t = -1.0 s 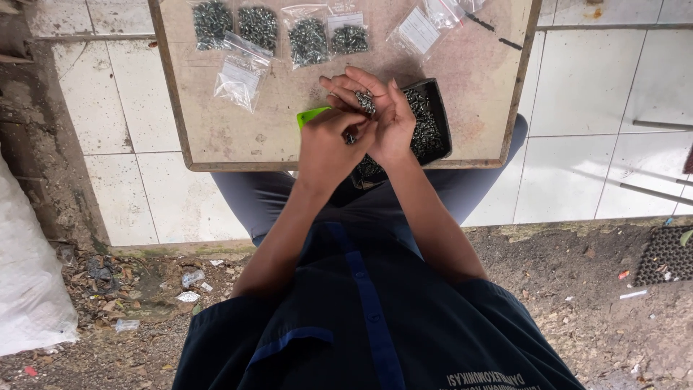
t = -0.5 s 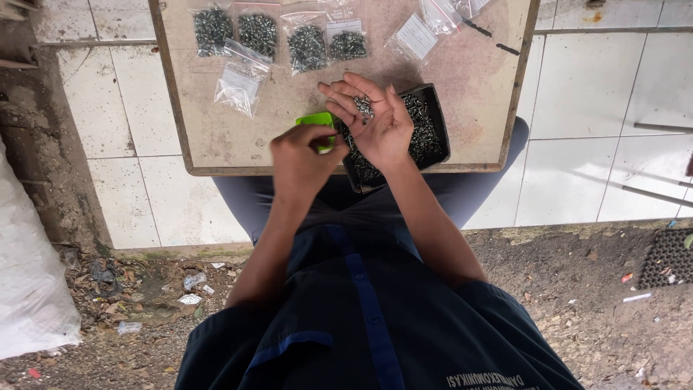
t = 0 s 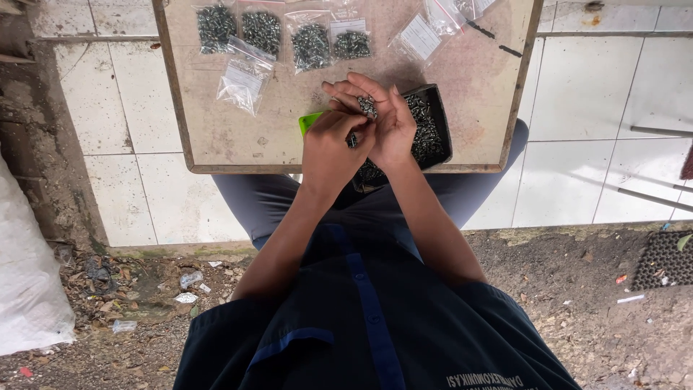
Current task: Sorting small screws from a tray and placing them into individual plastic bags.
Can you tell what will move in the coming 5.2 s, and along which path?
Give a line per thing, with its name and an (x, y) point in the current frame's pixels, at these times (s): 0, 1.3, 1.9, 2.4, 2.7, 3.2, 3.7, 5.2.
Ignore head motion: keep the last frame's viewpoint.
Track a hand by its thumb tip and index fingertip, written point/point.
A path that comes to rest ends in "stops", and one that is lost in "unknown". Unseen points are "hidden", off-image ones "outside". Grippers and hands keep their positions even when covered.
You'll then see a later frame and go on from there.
left hand: (368, 123)/(365, 123) (318, 131)/(317, 123) (370, 125)/(369, 124) (368, 127)/(367, 123) (365, 126)/(362, 122) (365, 124)/(362, 119) (319, 133)/(317, 127) (348, 133)/(344, 131)

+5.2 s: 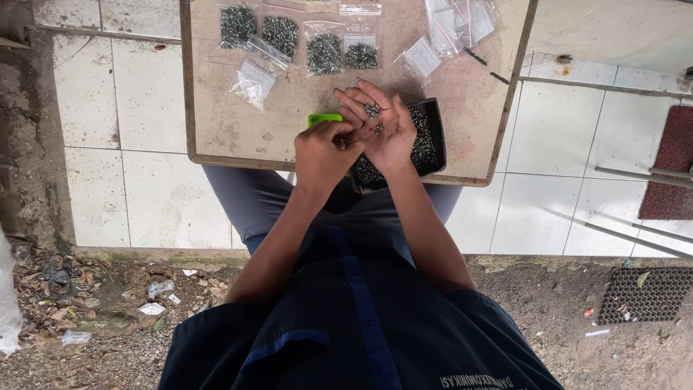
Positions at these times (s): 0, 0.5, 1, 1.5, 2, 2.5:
left hand: (354, 134)/(352, 132) (326, 130)/(324, 124) (380, 134)/(379, 131) (374, 135)/(369, 132) (322, 128)/(323, 128) (373, 130)/(377, 131)

